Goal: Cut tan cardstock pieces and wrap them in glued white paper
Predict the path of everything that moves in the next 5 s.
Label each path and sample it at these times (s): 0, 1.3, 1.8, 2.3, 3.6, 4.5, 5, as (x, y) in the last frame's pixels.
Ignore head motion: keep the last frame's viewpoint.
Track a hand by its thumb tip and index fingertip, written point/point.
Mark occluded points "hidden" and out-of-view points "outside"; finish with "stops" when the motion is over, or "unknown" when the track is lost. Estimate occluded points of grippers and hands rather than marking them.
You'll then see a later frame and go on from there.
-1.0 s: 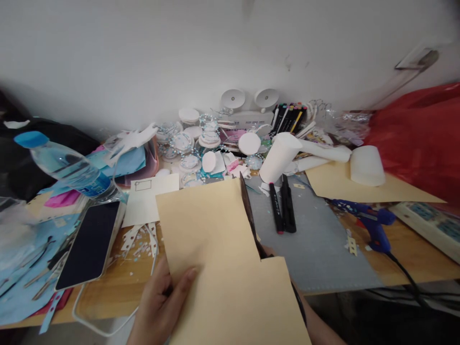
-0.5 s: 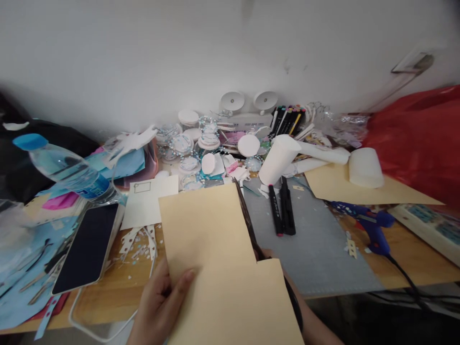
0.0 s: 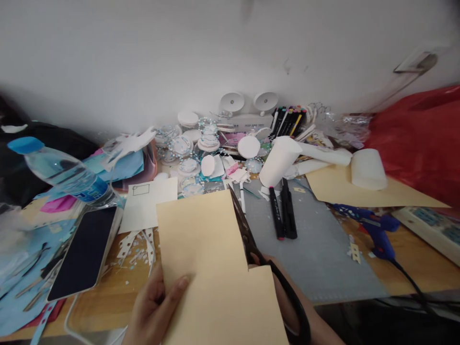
large tan cardstock sheet: (212, 278) hidden (153, 226) (148, 135) stops
black scissors: hidden (287, 253) (272, 270) (263, 278) (257, 277) (231, 214) (231, 208)
slit tan cardstock strip: hidden hidden hidden (242, 247) (189, 231) (209, 245) (227, 234)

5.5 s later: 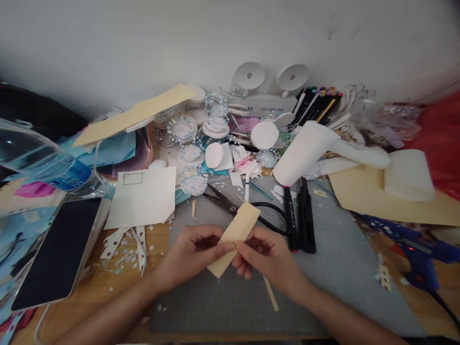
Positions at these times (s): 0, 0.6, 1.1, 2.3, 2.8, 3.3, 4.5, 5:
slit tan cardstock strip: (234, 240) (237, 235) (236, 228) (230, 240) (229, 248) (236, 242) (233, 243) (243, 235)
left hand: (233, 245)/(230, 254) (225, 239)/(220, 256) (228, 242)/(228, 256) (220, 251)/(218, 263) (215, 253)/(215, 262) (212, 237)/(208, 264) (224, 265)/(226, 231) (228, 249)/(226, 225)
right hand: (233, 243)/(234, 250) (251, 229)/(250, 234) (251, 224)/(249, 228) (250, 247)/(259, 267) (256, 244)/(274, 267) unknown

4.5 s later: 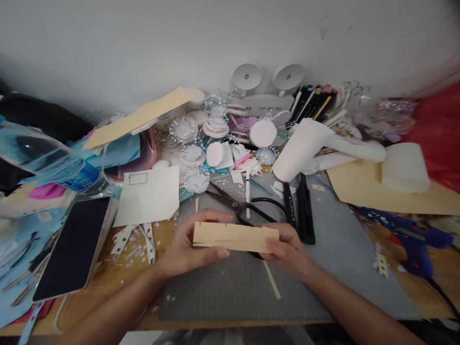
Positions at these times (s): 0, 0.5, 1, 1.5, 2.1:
slit tan cardstock strip: (236, 237) (244, 228) (250, 232) (245, 237) (243, 234)
left hand: (228, 254)/(228, 223) (231, 240)/(228, 218) (232, 236)/(231, 231) (239, 251)/(229, 260) (239, 250)/(236, 263)
right hand: (263, 240)/(272, 256) (257, 228)/(265, 231) (252, 225)/(258, 224) (250, 227)/(255, 219) (243, 236)/(244, 222)

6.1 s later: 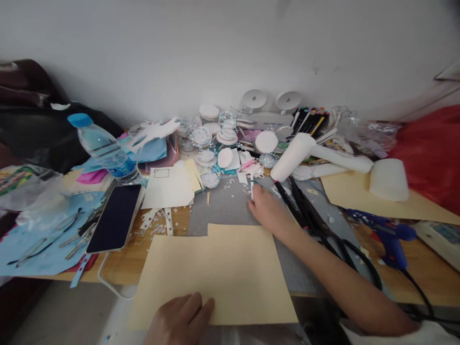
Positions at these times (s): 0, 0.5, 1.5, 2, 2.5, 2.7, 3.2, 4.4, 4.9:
large tan cardstock sheet: (214, 274) (205, 257) (211, 256) (205, 263) (198, 250) (199, 247) (201, 241) stops
white marker pen: (252, 188) (267, 251) (254, 254) (248, 255) (238, 264) (239, 265) (239, 260) (265, 237) (256, 235)
left hand: (197, 314)/(214, 305) (225, 313)/(226, 292) (186, 278)/(158, 321) (216, 258)/(225, 236) (205, 245)/(210, 225) stops
right hand: (253, 199)/(251, 194) (253, 264)/(258, 258) unknown

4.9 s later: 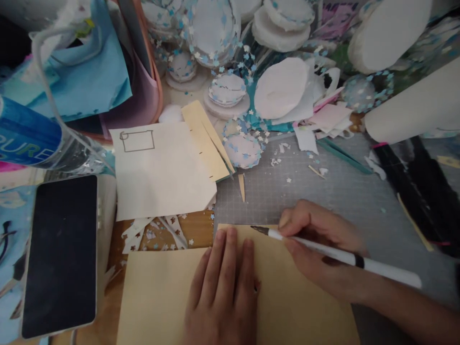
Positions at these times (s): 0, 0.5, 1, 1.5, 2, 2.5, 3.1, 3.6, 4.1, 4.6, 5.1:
large tan cardstock sheet: (244, 302) (245, 297) (252, 296) (254, 296) (254, 296) (257, 298) (258, 296) (257, 294) (260, 301) (265, 301) (266, 301)
white marker pen: (338, 256) (334, 256) (373, 257) (367, 260) (365, 259) (369, 265) (371, 272) (370, 267) (365, 300) (366, 313) (366, 315)
right hand: (280, 237)/(287, 243) (282, 243)/(287, 249) (312, 241)/(323, 248) (306, 243)/(310, 246) (301, 240)/(306, 244) (304, 245)/(309, 248) (308, 252)/(310, 255) (303, 244)/(310, 246) (330, 271)/(302, 264) (325, 273)/(300, 263) (322, 272)/(303, 264)

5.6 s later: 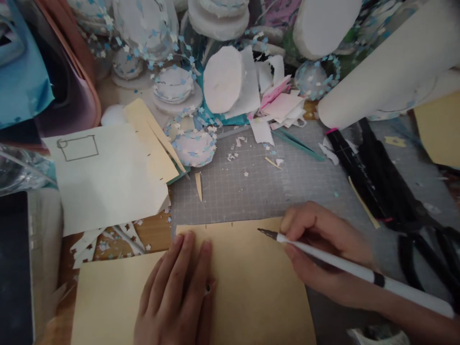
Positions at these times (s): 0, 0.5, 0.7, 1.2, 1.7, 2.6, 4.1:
large tan cardstock sheet: (211, 302) (213, 297) (214, 297) (219, 294) (219, 292) (219, 292) hidden
white marker pen: (352, 268) (341, 270) (366, 255) (348, 296) (380, 282) (388, 282) hidden
right hand: (285, 242)/(295, 243) (281, 239)/(290, 244) (297, 234)/(311, 243) (303, 260)/(297, 263) (310, 242)/(322, 245) (313, 240)/(320, 244) unknown

